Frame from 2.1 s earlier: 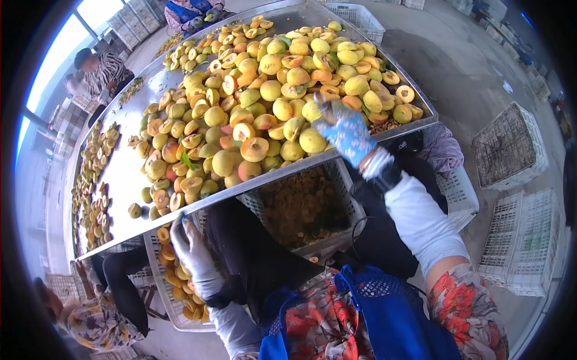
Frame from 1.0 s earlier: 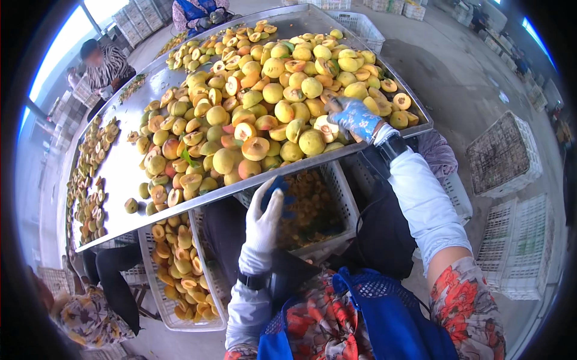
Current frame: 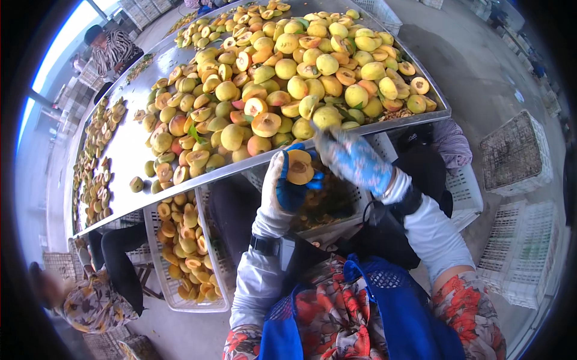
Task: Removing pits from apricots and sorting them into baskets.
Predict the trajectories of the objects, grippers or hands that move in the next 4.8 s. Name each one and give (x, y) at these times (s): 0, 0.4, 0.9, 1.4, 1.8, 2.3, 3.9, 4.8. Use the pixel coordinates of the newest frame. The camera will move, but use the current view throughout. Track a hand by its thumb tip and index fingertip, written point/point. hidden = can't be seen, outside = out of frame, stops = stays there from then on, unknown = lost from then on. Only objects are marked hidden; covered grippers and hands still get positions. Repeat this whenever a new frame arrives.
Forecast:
small metal pitting knife: (321, 135) (303, 179) (305, 183) (297, 190) (292, 192) (280, 187) (318, 196) (291, 206)
yellow apricot half: (298, 167) (292, 175) (297, 175) (290, 178) (284, 176) (273, 171) (165, 223) hidden
left hand: (279, 153)/(303, 150) (277, 157)/(292, 149) (290, 168)/(291, 155) (272, 165)/(292, 159) (265, 164)/(284, 161) (262, 158)/(278, 154) (176, 224)/(179, 221) (226, 67)/(226, 55)
right hand: (314, 157)/(315, 141) (303, 190)/(313, 176) (303, 200)/(311, 188) (296, 207)/(301, 199) (289, 209)/(294, 200) (279, 206)/(283, 206) (326, 206)/(328, 201) (302, 214)/(303, 214)

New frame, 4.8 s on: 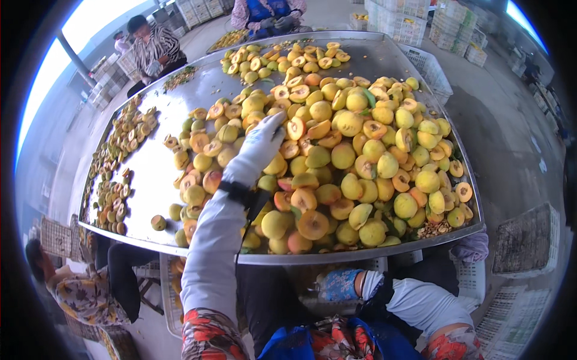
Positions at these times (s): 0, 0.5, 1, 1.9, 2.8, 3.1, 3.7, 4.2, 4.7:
small metal pitting knife: (315, 288) (310, 260) (327, 222) (362, 236) (352, 234) (352, 245) (337, 260) (333, 261) (331, 267)
yellow apricot half: hidden (279, 144) (308, 231) (333, 240) (333, 248) (329, 249) (338, 256) (337, 253) (334, 256)
left hand: (278, 134)/(281, 118) (279, 151)/(275, 134) (315, 227)/(315, 211) (343, 238)/(339, 221) (343, 249)/(345, 230) (316, 235)/(331, 222) (354, 262)/(336, 235) (334, 245)/(342, 232) (333, 251)/(336, 233)
right hand: (323, 299)/(324, 295) (318, 278)/(309, 267) (324, 236)/(327, 219) (353, 241)/(351, 244) (343, 253)/(347, 238) (349, 259)/(351, 246) (330, 271)/(335, 261) (328, 266)/(324, 262) (327, 274)/(327, 280)

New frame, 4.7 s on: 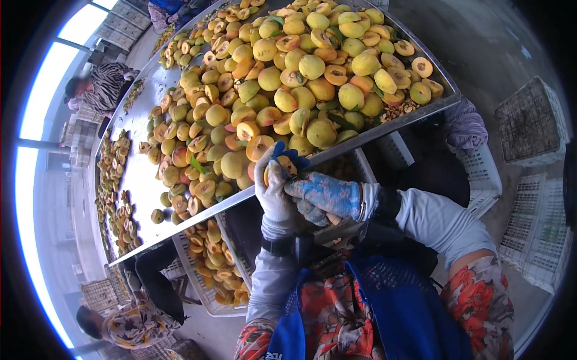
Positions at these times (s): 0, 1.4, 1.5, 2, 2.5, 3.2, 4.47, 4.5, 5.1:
small metal pitting knife: (289, 181) (293, 185) (289, 184) (285, 177) (289, 181) (288, 189) (264, 168) (264, 169) (276, 185)
yellow apricot half: (283, 167) (287, 172) (285, 172) (285, 167) (292, 168) (244, 197) hidden hidden hidden
yellow apricot half: hidden hidden hidden hidden hidden hidden (249, 166) (250, 167) (267, 185)
left hand: (275, 161)/(279, 145) (274, 170)/(287, 151) (272, 170)/(289, 153) (270, 167)/(271, 146) (266, 165)/(284, 144) (217, 193)/(233, 171) (224, 155)/(241, 135) (226, 157)/(244, 139) (250, 168)/(268, 161)
right hand: (288, 189)/(291, 195) (290, 192)/(302, 205) (289, 193)/(301, 205) (283, 187)/(296, 198) (291, 182)/(295, 198) (295, 201)/(298, 211) (269, 184)/(274, 170) (269, 186)/(274, 171) (278, 200)/(280, 187)

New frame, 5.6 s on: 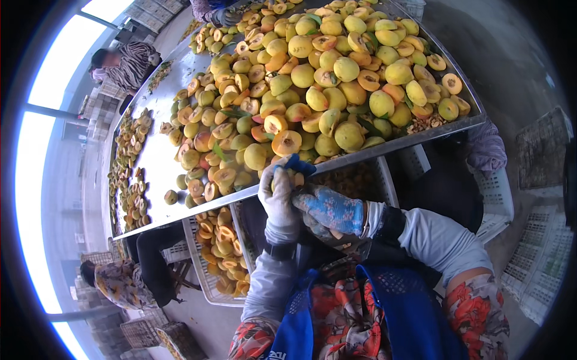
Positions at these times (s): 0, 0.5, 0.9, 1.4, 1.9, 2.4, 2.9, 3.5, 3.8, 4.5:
small metal pitting knife: (298, 191) (299, 188) (297, 185) (292, 194) (320, 181) (327, 174) (329, 166) (315, 154) (309, 197) (299, 218)
orange-yellow apricot half: (278, 63) (278, 63) (278, 63) (278, 63) (278, 63) (277, 63) (295, 74) (302, 177) (302, 191) (300, 200)
left hand: (286, 166)/(294, 158) (286, 170)/(302, 160) (281, 172)/(300, 160) (259, 170)/(282, 158) (218, 233)/(207, 227) (275, 75)/(261, 61) (301, 83)/(299, 57) (301, 170)/(300, 156) (266, 181)/(291, 169) (282, 206)/(290, 185)
right hand: (294, 199)/(292, 209) (295, 192)/(302, 210) (301, 187)/(305, 205) (301, 193)/(305, 211) (323, 184)/(329, 194) (327, 184)/(323, 180) (331, 178)/(327, 170) (314, 174)/(323, 161) (312, 212)/(327, 193) (298, 226)/(305, 238)

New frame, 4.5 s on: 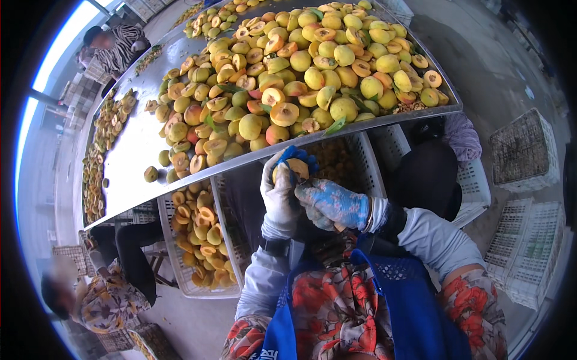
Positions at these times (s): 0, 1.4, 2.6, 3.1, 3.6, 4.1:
small metal pitting knife: (298, 182) (303, 177) (301, 177) (311, 164) (302, 121) (321, 125)
orange-yellow apricot half: (294, 170) (297, 172) (301, 164) (305, 162) hidden hidden
left hand: (283, 166)/(289, 150) (281, 160)/(296, 147) (275, 153)/(298, 143) (301, 165)/(302, 152) (198, 210)/(188, 205) (257, 117)/(249, 108)
right hand: (296, 190)/(302, 204) (303, 184)/(310, 198) (302, 191)/(308, 179) (307, 180)/(311, 159) (306, 131)/(302, 121) (329, 150)/(329, 132)

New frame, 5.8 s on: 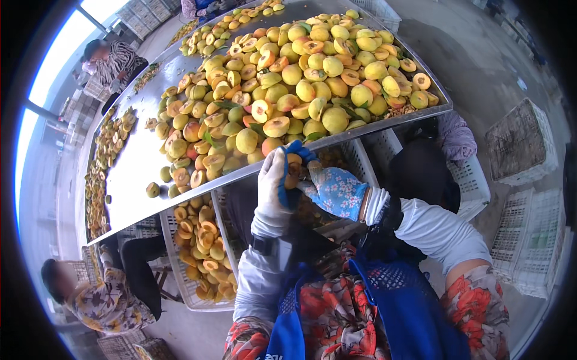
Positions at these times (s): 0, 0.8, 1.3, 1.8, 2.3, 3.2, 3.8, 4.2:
small metal pitting knife: (302, 177) (297, 186) (303, 192) (303, 191) (310, 200) (303, 179) (292, 178) (290, 173)
yellow apricot half: (292, 171) (290, 182) (296, 186) (294, 186) (300, 192) (298, 174) (290, 169) (289, 166)
left hand: (276, 153)/(290, 141) (258, 156)/(300, 161) (277, 158)/(307, 170) (276, 152)/(310, 171) (312, 184)/(313, 179) (289, 153)/(310, 163) (270, 158)/(287, 150) (268, 153)/(292, 152)
right hand: (303, 187)/(310, 178) (304, 196)/(313, 181) (307, 200)/(314, 185) (309, 202)/(315, 183) (319, 207)/(320, 191) (302, 189)/(302, 181) (291, 185)/(299, 196) (292, 179)/(301, 195)

